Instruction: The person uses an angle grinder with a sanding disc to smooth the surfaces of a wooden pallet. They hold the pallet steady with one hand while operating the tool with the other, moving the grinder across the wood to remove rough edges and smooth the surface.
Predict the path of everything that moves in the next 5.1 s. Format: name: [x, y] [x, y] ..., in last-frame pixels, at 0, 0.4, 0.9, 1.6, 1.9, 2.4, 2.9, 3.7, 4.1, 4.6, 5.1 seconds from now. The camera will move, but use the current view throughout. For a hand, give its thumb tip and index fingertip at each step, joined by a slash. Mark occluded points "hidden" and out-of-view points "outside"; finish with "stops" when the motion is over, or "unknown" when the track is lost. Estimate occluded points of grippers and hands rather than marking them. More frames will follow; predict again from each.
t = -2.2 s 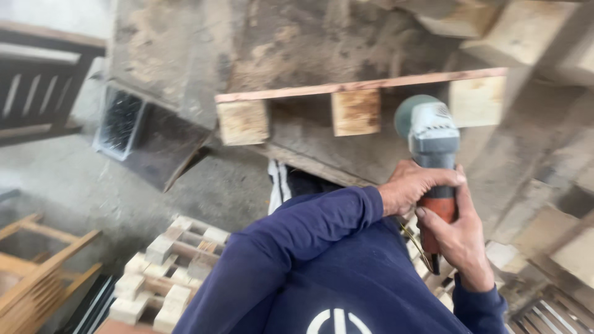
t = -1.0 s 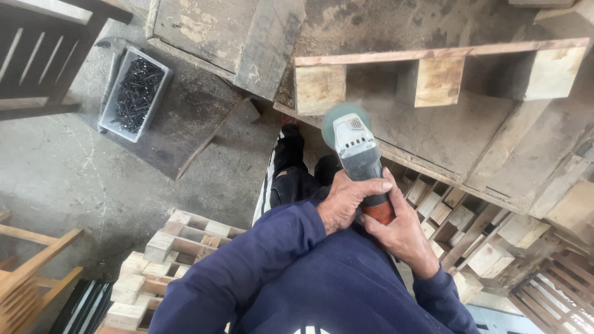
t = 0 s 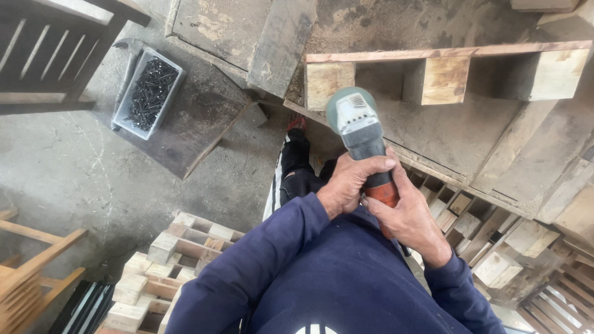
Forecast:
angle grinder with sanding disc: [366, 148] [374, 149] [356, 141] [350, 155] [362, 125] [340, 119] [377, 132] [371, 154] [340, 163] [352, 166] [465, 193]
left hand: [386, 161]/[384, 150] [392, 162]/[390, 153] [379, 152]/[377, 143] [372, 166]/[369, 157] [382, 135]/[380, 131] [363, 127]/[362, 124] [399, 143]/[395, 140] [395, 168]/[390, 158] [362, 177]/[358, 164] [372, 182]/[368, 169] [478, 224]/[469, 206]
right hand: [365, 200]/[390, 146] [365, 199]/[396, 148] [356, 192]/[381, 137] [351, 205]/[374, 149] [362, 176]/[388, 122] [342, 172]/[365, 116] [373, 181]/[402, 132] [369, 204]/[396, 151] [346, 215]/[363, 160] [354, 217]/[376, 165] [427, 219]/[464, 196]

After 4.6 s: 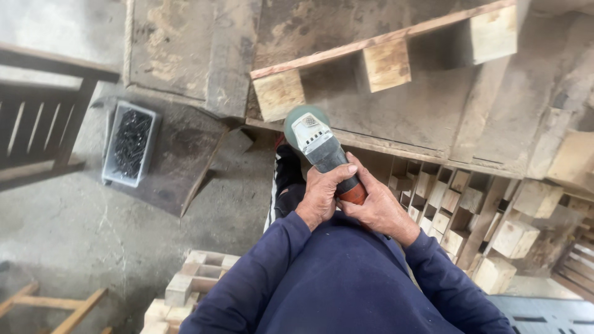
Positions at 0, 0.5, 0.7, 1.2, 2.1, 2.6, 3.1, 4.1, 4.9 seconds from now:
angle grinder with sanding disc: [328, 158] [444, 158] [477, 151] [566, 115] outside [574, 58] [560, 67] [555, 92] [554, 85]
wooden pallet plank with three blocks: [385, 54] [385, 54] [385, 54] [384, 51] outside [363, 59] [371, 40] [393, 38] [389, 39]
left hand: [350, 168]/[346, 158] [461, 184]/[453, 169] [498, 175]/[482, 158] [503, 58]/[491, 10] outside [301, 94]/[259, 80] [386, 73]/[394, 2] [415, 65]/[409, 10] [392, 75]/[396, 13]
right hand: [340, 206]/[350, 151] [413, 192]/[445, 161] [448, 170]/[466, 154] [544, 126]/[548, 118] [579, 88]/[581, 78] [555, 82]/[553, 67] [543, 89]/[544, 76] [535, 108]/[534, 102] [532, 100]/[539, 88]

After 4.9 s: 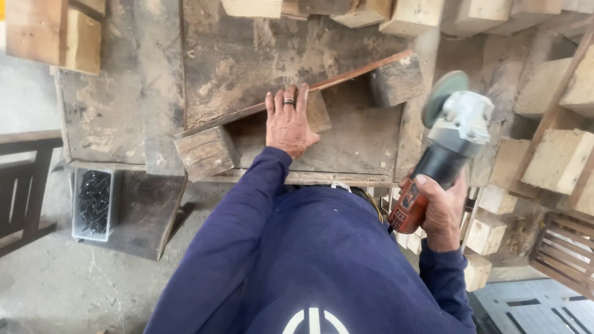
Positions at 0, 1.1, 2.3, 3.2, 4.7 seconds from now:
angle grinder with sanding disc: [444, 158] [434, 137] [329, 138] [222, 181] [235, 197]
wooden pallet plank with three blocks: [306, 100] [308, 105] [280, 100] stops
left hand: [314, 135]/[302, 82] [319, 139]/[304, 81] [353, 150]/[351, 137] [226, 179]/[237, 172] [241, 199]/[247, 190]
right hand: [420, 177]/[436, 155] [422, 170]/[434, 133] [329, 173]/[337, 129] [235, 227]/[246, 166] [261, 239]/[263, 182]

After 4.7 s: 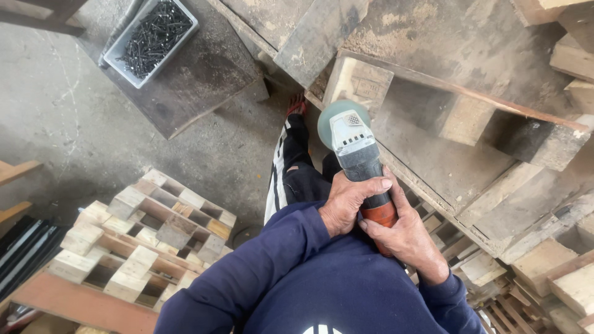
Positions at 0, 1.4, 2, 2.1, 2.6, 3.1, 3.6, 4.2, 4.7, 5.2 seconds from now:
angle grinder with sanding disc: [360, 167] [400, 177] [386, 174] [398, 175] [394, 154] [377, 144] [373, 147] [370, 140] [369, 162] [371, 157]
left hand: [386, 180]/[383, 171] [425, 192]/[423, 182] [410, 189]/[406, 178] [420, 192]/[417, 181] [419, 164]/[417, 160] [404, 154]/[398, 147] [398, 157]/[394, 149] [392, 157]/[392, 151] [396, 167]/[393, 157] [394, 174]/[393, 165]
right hand: [363, 223]/[388, 169] [393, 230]/[422, 179] [382, 229]/[409, 174] [390, 229]/[415, 179] [385, 205]/[415, 153] [369, 198]/[402, 141] [368, 204]/[397, 148] [368, 201]/[394, 146] [373, 213]/[394, 155] [374, 218]/[398, 161]

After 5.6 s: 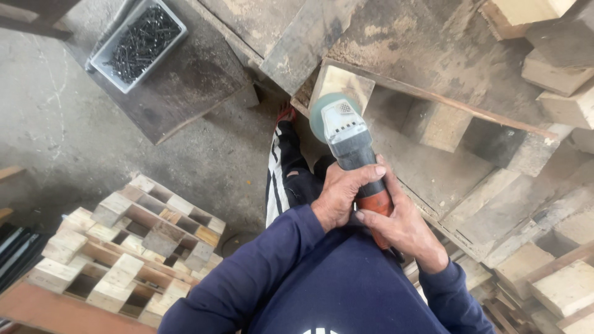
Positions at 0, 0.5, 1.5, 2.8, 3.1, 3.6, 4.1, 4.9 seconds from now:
angle grinder with sanding disc: [355, 158] [379, 154] [377, 145] [382, 135] [383, 137] [392, 148] [400, 162] [369, 159]
left hand: [379, 174]/[380, 167] [400, 168]/[398, 160] [399, 153]/[396, 150] [402, 145]/[400, 140] [403, 147]/[401, 140] [415, 159]/[412, 155] [420, 180]/[419, 172] [392, 172]/[389, 163]
right hand: [359, 219]/[382, 161] [372, 209]/[403, 155] [369, 199]/[403, 148] [372, 188]/[407, 133] [372, 188]/[407, 134] [381, 199]/[418, 150] [383, 215]/[423, 167] [367, 213]/[393, 160]

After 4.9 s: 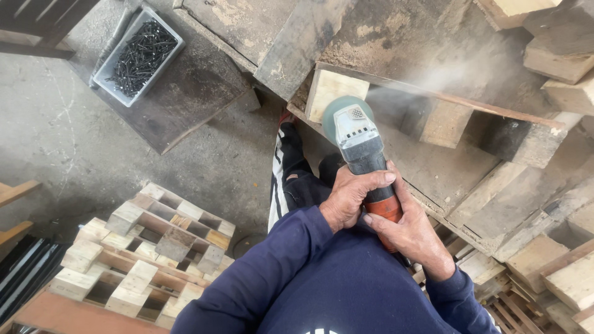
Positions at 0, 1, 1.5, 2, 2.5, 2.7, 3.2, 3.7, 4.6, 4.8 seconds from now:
angle grinder with sanding disc: [366, 163] [349, 162] [377, 175] [378, 172] [365, 148] [366, 167] [355, 142] [349, 151] [386, 176] [364, 173]
left hand: [389, 176]/[387, 166] [372, 175]/[372, 165] [398, 190]/[398, 180] [400, 177]/[396, 170] [386, 166]/[384, 162] [388, 168]/[386, 161] [375, 160]/[375, 154] [370, 159]/[369, 153] [404, 194]/[404, 185] [387, 190]/[386, 178]
right hand: [367, 218]/[391, 163] [354, 221]/[373, 162] [370, 229]/[398, 177] [369, 222]/[399, 167] [362, 208]/[391, 157] [355, 212]/[388, 157] [353, 201]/[384, 149] [345, 206]/[375, 149] [377, 231]/[406, 179] [364, 230]/[387, 175]

